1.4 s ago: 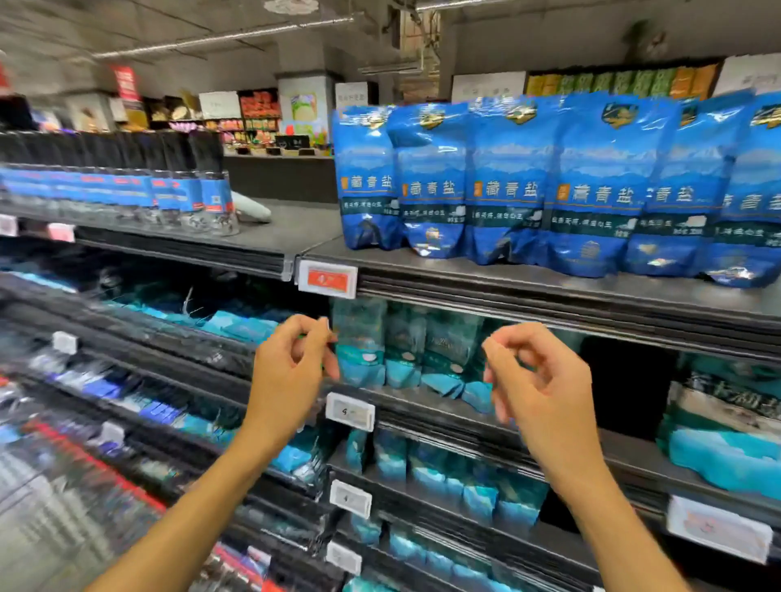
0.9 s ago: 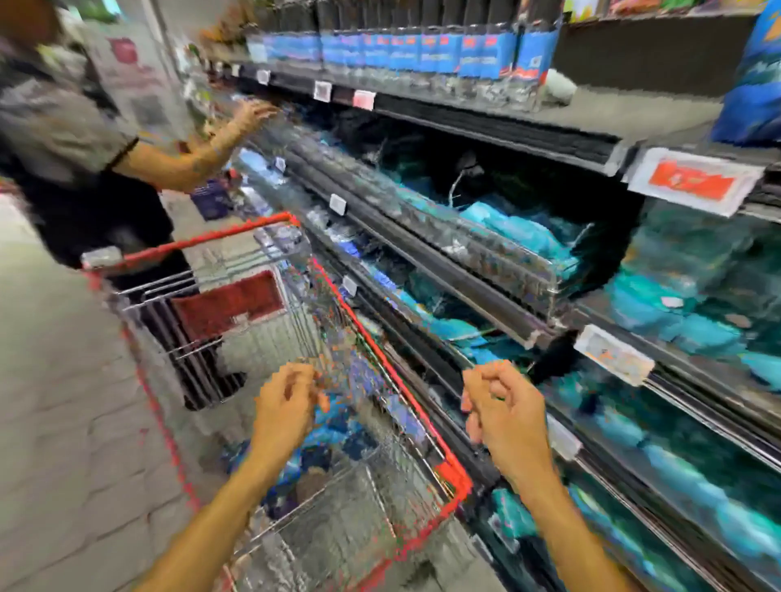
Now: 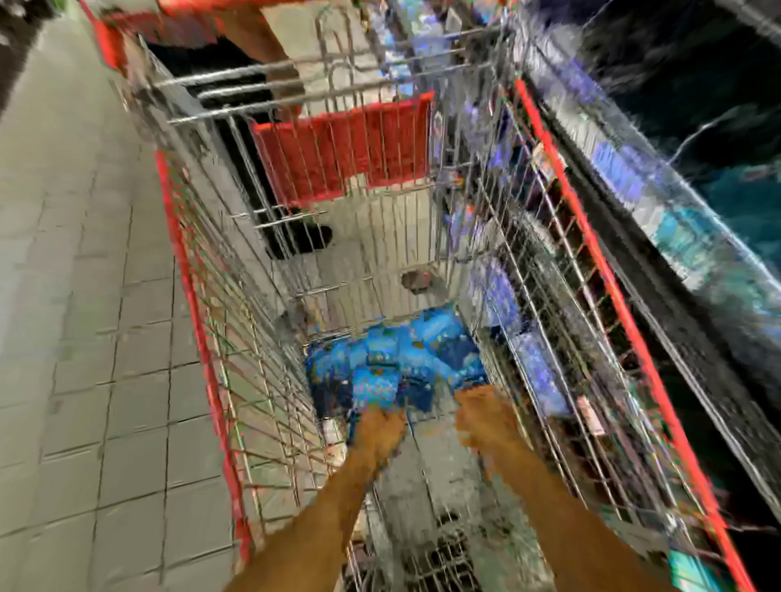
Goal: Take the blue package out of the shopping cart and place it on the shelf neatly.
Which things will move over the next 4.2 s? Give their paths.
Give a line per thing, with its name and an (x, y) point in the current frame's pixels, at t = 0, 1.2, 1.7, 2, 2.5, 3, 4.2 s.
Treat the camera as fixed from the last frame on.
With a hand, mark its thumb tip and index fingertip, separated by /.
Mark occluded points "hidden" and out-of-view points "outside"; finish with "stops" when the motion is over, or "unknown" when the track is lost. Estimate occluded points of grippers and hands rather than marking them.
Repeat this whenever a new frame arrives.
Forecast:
blue salt pouch: (373, 397) (368, 415) (373, 408) (389, 362) (671, 496) hidden hidden
blue salt pouch: (417, 376) (414, 376) (428, 404) (487, 396) outside hidden hidden
left hand: (398, 408)/(403, 421) (381, 421)/(364, 418) (389, 416)/(383, 413) (409, 360)/(403, 359) outside/(697, 508) unknown
right hand: (459, 393)/(456, 405) (403, 388)/(417, 385) (422, 420)/(429, 400) (494, 391)/(491, 380) unknown

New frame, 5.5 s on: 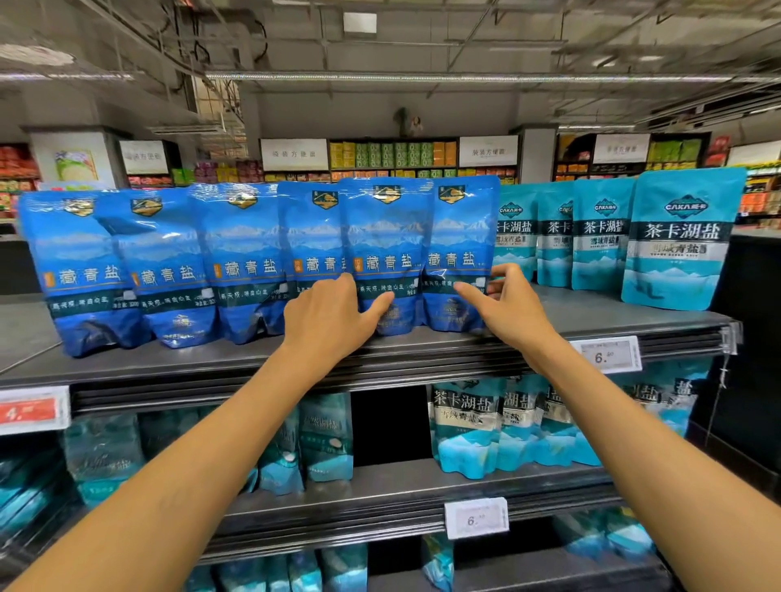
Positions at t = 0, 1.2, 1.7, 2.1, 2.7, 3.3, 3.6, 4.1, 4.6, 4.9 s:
right hand: (457, 281)/(482, 274) outside outside outside outside outside outside outside outside outside

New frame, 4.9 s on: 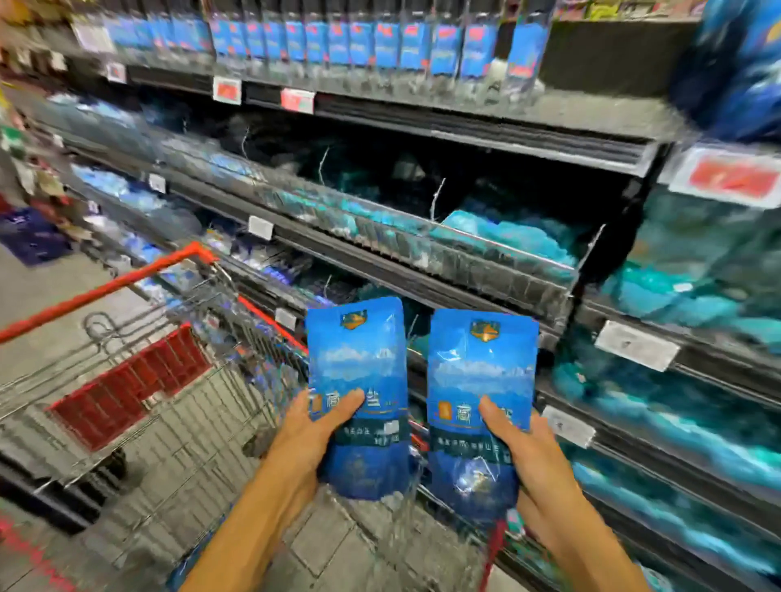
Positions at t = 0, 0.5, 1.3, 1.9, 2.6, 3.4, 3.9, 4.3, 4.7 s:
blue salt pouch: (360, 398) (749, 188) outside outside outside stops
blue salt pouch: (478, 413) outside outside outside outside stops
left hand: (362, 399)/(361, 385) outside/(752, 184) outside outside/(758, 74) (582, 185)/(574, 181) (221, 521)/(230, 523) (227, 550)/(224, 569) (221, 567)/outside (239, 564)/(223, 577)
right hand: (481, 406)/(473, 388) outside outside outside outside (296, 441)/(308, 456) (280, 530)/(282, 531) (246, 550)/(262, 538) (240, 560)/(251, 546)

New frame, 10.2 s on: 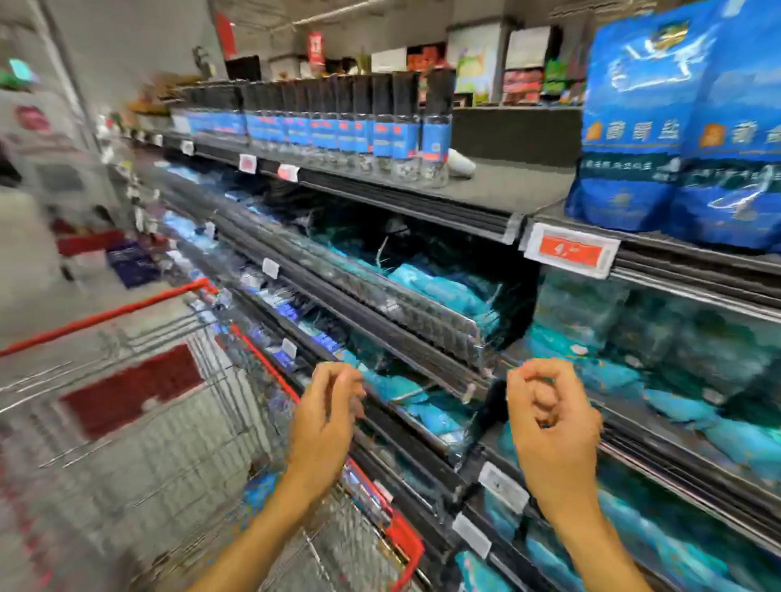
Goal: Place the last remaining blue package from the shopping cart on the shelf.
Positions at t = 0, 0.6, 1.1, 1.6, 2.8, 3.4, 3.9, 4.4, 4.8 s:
blue salt pouch: (260, 491) (260, 491) (260, 491) (260, 491) (238, 533) (256, 433) (609, 503) hidden outside
left hand: (351, 372)/(363, 382) (89, 489)/(107, 488) (150, 499)/(165, 498) (192, 514)/(207, 512) (163, 519)/(179, 515) (172, 420)/(188, 421) (418, 397)/(438, 413) (732, 387)/(780, 422) (745, 410)/outside
right hand: (510, 372)/(515, 390) (249, 444)/(244, 448) (269, 504)/(268, 506) (280, 506)/(290, 510) (244, 566)/(252, 556) (262, 452)/(288, 437) (594, 517)/(602, 466) unknown

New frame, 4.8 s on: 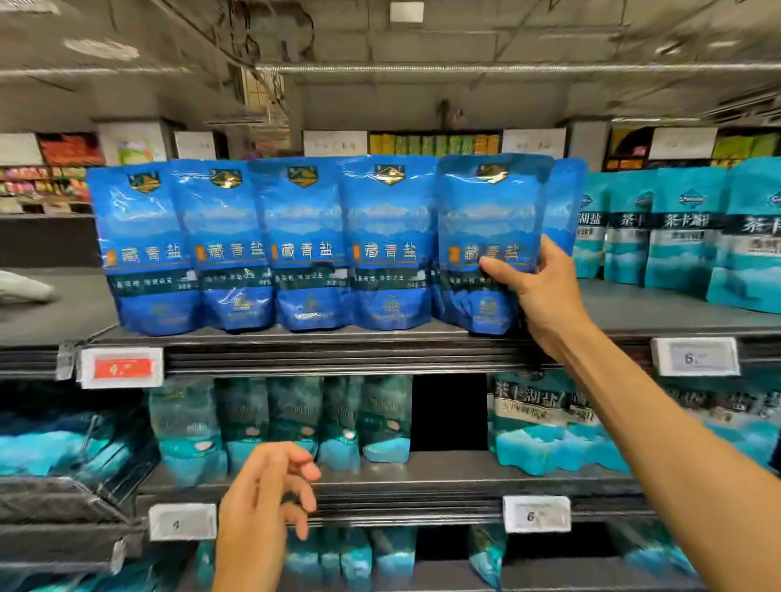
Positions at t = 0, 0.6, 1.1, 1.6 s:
left hand: (278, 449)/(303, 464) (265, 471)/(290, 484) stops
right hand: (482, 265)/(496, 244) (472, 285)/(516, 279) (476, 280)/(518, 259) (494, 276)/(532, 262)

